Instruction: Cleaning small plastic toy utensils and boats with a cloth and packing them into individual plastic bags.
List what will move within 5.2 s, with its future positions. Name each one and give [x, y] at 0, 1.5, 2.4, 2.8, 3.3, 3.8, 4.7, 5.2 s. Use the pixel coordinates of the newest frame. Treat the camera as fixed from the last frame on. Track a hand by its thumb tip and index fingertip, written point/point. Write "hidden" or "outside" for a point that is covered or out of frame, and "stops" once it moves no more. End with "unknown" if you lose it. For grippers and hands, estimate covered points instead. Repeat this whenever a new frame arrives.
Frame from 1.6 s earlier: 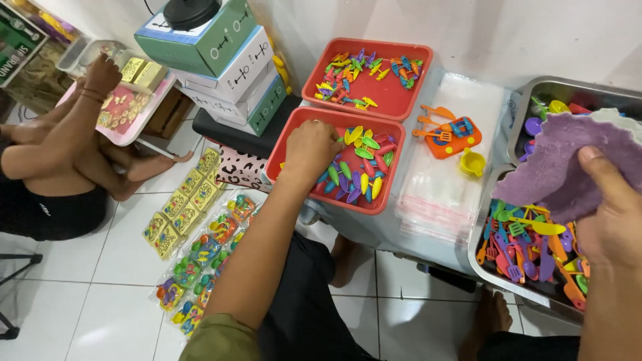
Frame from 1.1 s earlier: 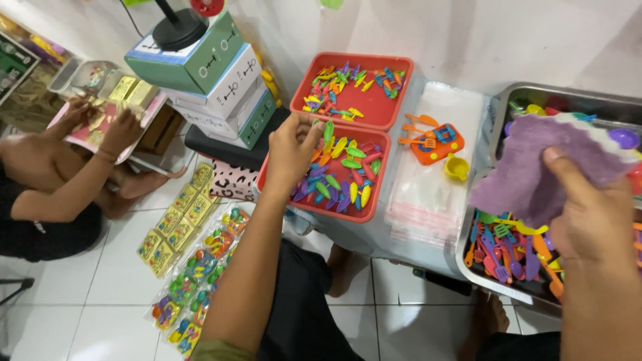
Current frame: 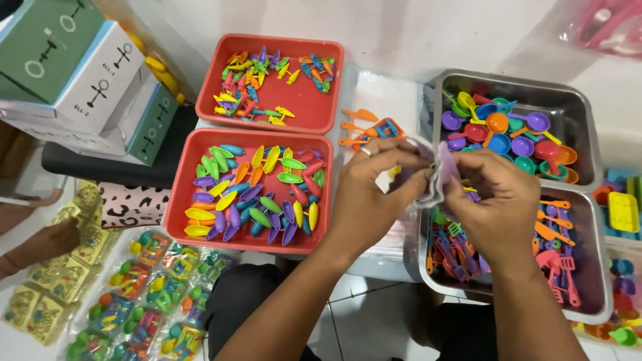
purple cleaning cloth: [437, 175] [425, 175] [456, 167] [469, 152] [456, 152] [455, 165] [495, 159] [504, 173]
green toy boat pair: hidden hidden [429, 138] [439, 142] [458, 150] [460, 158] [419, 151] [370, 164]
left hand: [429, 176]/[430, 162] [400, 187]/[414, 177] [420, 160]/[408, 129] [424, 164]/[419, 153] [432, 178]/[434, 157] [439, 182]/[424, 156] [404, 162]/[405, 153] [476, 239]/[428, 152]
right hand: [442, 179]/[446, 165] [438, 170]/[443, 151] [462, 158]/[463, 153] [494, 151]/[468, 157] [473, 158]/[459, 147] [479, 163]/[463, 154] [516, 143]/[507, 144] [538, 168]/[527, 156]

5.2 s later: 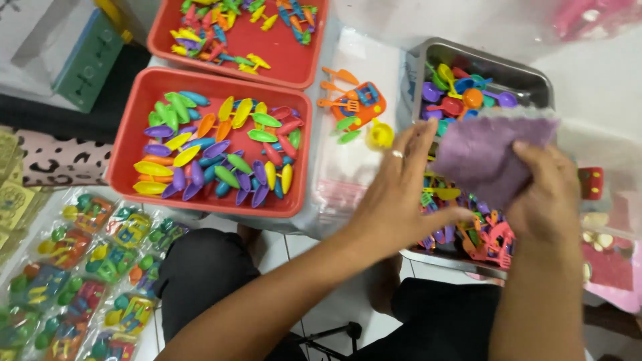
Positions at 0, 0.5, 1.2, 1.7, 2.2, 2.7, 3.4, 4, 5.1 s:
purple cleaning cloth: [492, 152] [462, 223] [446, 216] [449, 234] [425, 163] [310, 73] [324, 68] [409, 121] [447, 137]
green toy frying pan: hidden hidden hidden hidden hidden hidden [524, 123] [463, 156] hidden
left hand: [470, 215]/[431, 121] [445, 241]/[421, 237] [421, 225]/[437, 199] [422, 240]/[429, 225] [398, 180]/[420, 156] [315, 51]/[301, 76] [333, 57]/[327, 64] [411, 124]/[417, 140] [434, 145]/[449, 125]
right hand: [526, 150]/[516, 137] [485, 226]/[481, 201] [464, 214]/[456, 177] [486, 241]/[462, 218] [536, 155]/[547, 132] [526, 129]/[524, 126] [525, 128]/[527, 111] [461, 156]/[478, 145] [469, 166]/[449, 165]

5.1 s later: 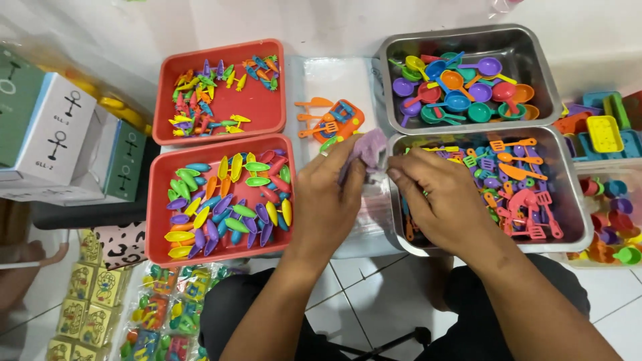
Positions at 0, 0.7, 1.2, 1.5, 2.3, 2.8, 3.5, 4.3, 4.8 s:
purple cleaning cloth: [367, 150] [349, 147] [365, 140] [393, 159] [278, 144] [370, 159] [418, 136] [372, 56] [372, 56]
left hand: [359, 160]/[365, 140] [327, 154]/[349, 155] [349, 161]/[347, 165] [363, 190]/[361, 187] [233, 149]/[257, 161] [330, 201]/[316, 218] [334, 190]/[333, 167] [366, 229]/[368, 220] [306, 177]/[321, 166]
right hand: [399, 167]/[384, 171] [357, 176]/[349, 163] [382, 174]/[382, 164] [404, 163]/[396, 147] [352, 148]/[364, 124] [376, 169]/[367, 147] [422, 125]/[422, 119] [349, 179]/[347, 173] [353, 193]/[348, 180]

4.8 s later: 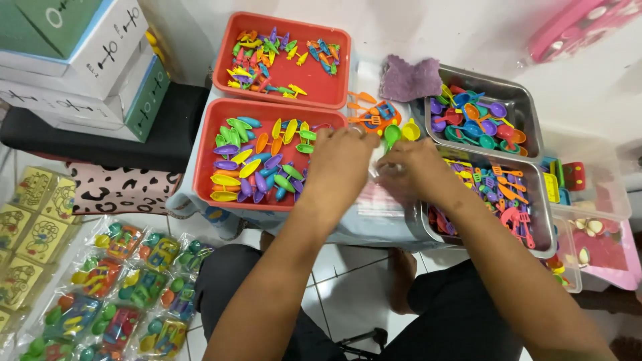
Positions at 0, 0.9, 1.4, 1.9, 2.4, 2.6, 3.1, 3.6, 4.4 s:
clear plastic bag: [379, 175] [387, 160] [396, 144] [406, 188] [428, 196] [447, 195] [428, 127] [417, 160] [450, 127]
left hand: [359, 153]/[374, 146] [376, 151]/[378, 152] [367, 122]/[380, 117] [374, 139]/[389, 146] [426, 217]/[428, 103] [418, 214]/[446, 118] [415, 118]/[426, 118] [412, 124]/[414, 119] [426, 142]/[427, 139]
right hand: [384, 181]/[384, 168] [391, 153]/[389, 138] [384, 138]/[376, 139] [411, 195]/[388, 174] [435, 150]/[433, 147] [454, 134]/[442, 144] [436, 148]/[447, 153] [471, 131]/[516, 105] [443, 150]/[458, 138]

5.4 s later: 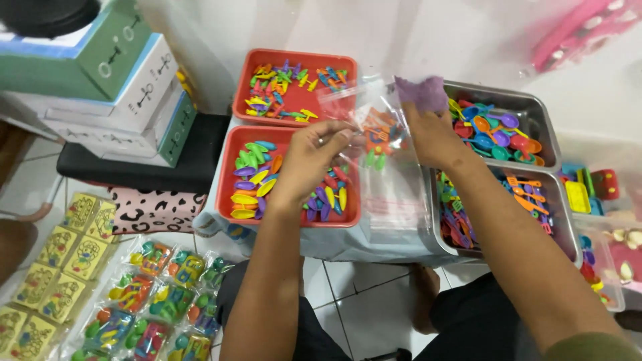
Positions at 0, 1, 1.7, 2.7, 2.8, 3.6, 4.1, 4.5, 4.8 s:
clear plastic bag: [376, 130] [373, 138] [412, 126] [471, 189] [472, 188] [468, 190] [465, 192] stops
orange toy stove: [384, 133] [451, 114] [430, 144] [482, 147] [479, 148] [475, 151] [476, 145] [465, 149] [462, 152]
left hand: [349, 132]/[356, 124] [350, 134]/[358, 133] [401, 144]/[403, 132] [445, 176]/[450, 175] [444, 178]/[450, 177] [442, 180]/[449, 172] [441, 182]/[444, 176] [443, 184]/[442, 179] [445, 185]/[441, 177]
right hand: [403, 148]/[405, 111] [463, 140]/[498, 63] [451, 164]/[465, 131] [504, 155]/[520, 130] [500, 156]/[514, 131] [498, 152]/[504, 131] [499, 148]/[504, 128] [489, 149]/[492, 128] [485, 150]/[492, 123]

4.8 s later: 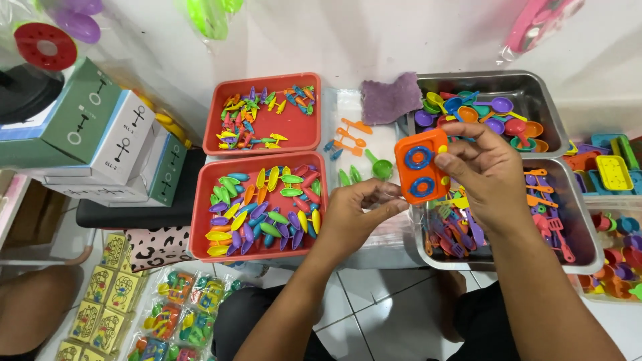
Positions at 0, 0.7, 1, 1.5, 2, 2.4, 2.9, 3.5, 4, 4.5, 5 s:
clear plastic bag: [426, 216] [425, 208] [421, 215] [423, 212] [423, 214] [422, 215] [420, 209] [414, 211] [406, 203] [400, 195] [392, 187]
orange toy stove: [422, 165] [437, 157] [418, 181] [465, 151] [429, 163] [421, 165] [414, 172] [409, 185] [407, 186] [401, 208] [390, 208]
left hand: [403, 207]/[401, 198] [397, 202]/[399, 195] [397, 204]/[399, 194] [399, 203]/[400, 196] [398, 204]/[397, 199] [395, 202]/[399, 191] [387, 195]/[391, 186] [390, 198]/[395, 194] [387, 197]/[394, 186] [386, 194]/[392, 177] [377, 185]/[384, 168]
right hand: [442, 161]/[446, 131] [455, 181]/[483, 142] [432, 202]/[420, 173] [461, 179]/[465, 147] [438, 178]/[441, 156] [434, 178]/[436, 138] [424, 179]/[422, 136] [415, 194]/[409, 154] [407, 212]/[412, 168] [399, 228]/[394, 194] [411, 202]/[441, 145]

